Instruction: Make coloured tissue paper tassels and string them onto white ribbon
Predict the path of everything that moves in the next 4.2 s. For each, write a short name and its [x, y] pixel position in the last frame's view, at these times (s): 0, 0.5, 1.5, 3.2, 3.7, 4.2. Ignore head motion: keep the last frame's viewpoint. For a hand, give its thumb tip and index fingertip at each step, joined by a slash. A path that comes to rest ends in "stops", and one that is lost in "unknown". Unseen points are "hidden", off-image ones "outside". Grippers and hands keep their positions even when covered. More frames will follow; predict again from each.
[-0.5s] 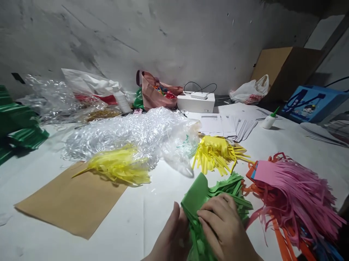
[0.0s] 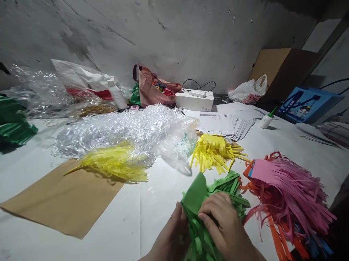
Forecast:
stack of green fringed tissue paper: [207, 204] [207, 206] [210, 210] [214, 210] [212, 210] [208, 203]
left hand: [182, 201]/[202, 201] [183, 201]/[204, 200] [191, 206]/[202, 191] [187, 197]/[200, 191] [185, 195]/[200, 190] [185, 200]/[198, 197]
right hand: [206, 211]/[202, 220] [205, 220]/[198, 222] [204, 216]/[201, 225] [225, 145]/[228, 141] [225, 143]/[228, 140] [195, 207]/[192, 211]

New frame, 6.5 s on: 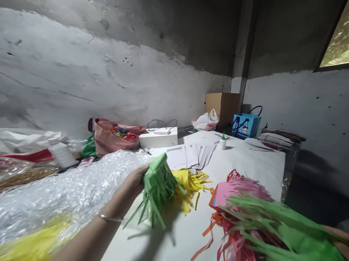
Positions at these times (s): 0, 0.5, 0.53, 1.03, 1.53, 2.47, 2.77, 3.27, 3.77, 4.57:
green fringed tissue sheet: hidden hidden hidden [205, 252] outside outside outside outside outside outside

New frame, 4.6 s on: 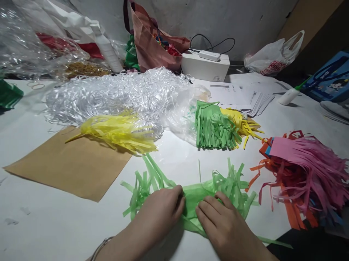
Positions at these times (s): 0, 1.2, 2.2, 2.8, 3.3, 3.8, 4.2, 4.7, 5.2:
green fringed tissue sheet: [192, 202] [198, 204] [198, 198] [197, 196] [193, 198] [198, 195] [197, 200] [196, 198] [193, 198]
left hand: [179, 198]/[178, 206] [176, 217]/[186, 222] [180, 194]/[176, 207] [180, 194]/[177, 205] [181, 193]/[177, 205] [188, 202]/[191, 209] [185, 209]/[189, 212] [179, 198]/[180, 204] [180, 200]/[188, 203]
right hand: [208, 218]/[196, 212] [218, 210]/[209, 202] [213, 187]/[217, 199] [212, 176]/[213, 183] [214, 201]/[203, 200] [203, 204]/[205, 210] [214, 204]/[206, 210] [216, 194]/[213, 199] [206, 200]/[200, 208]

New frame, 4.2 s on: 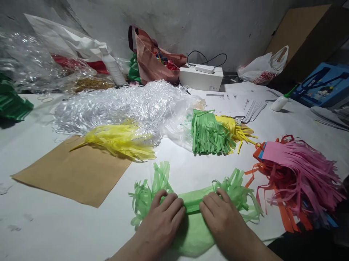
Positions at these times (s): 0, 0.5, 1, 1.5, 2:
left hand: [180, 213]/[185, 216] [175, 203]/[177, 209] [177, 204]/[184, 207] [180, 210]/[185, 216] [180, 209]/[182, 215]
right hand: [209, 208]/[202, 214] [210, 197]/[208, 203] [200, 203]/[196, 212] [204, 210]/[198, 218] [213, 213]/[203, 214]

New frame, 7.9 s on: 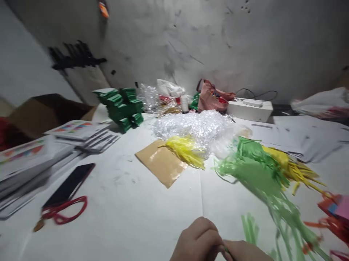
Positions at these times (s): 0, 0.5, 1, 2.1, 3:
green fringed tissue sheet: [250, 233] [189, 180] [176, 158] [187, 153] [187, 153]
green fringed tissue sheet: [262, 185] [262, 185] [252, 178] [249, 230] [241, 222]
left hand: [216, 242]/[219, 250] [156, 157]/[156, 166] [170, 147]/[169, 143] unknown

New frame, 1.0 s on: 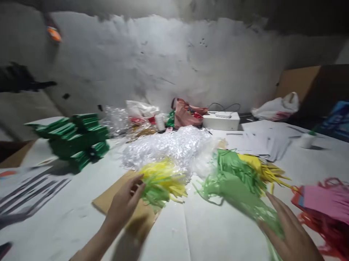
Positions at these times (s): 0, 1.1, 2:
green fringed tissue sheet: [155, 194] [167, 186] [167, 186]
green fringed tissue sheet: [240, 196] outside [240, 259]
right hand: [260, 220]/[265, 196] outside outside

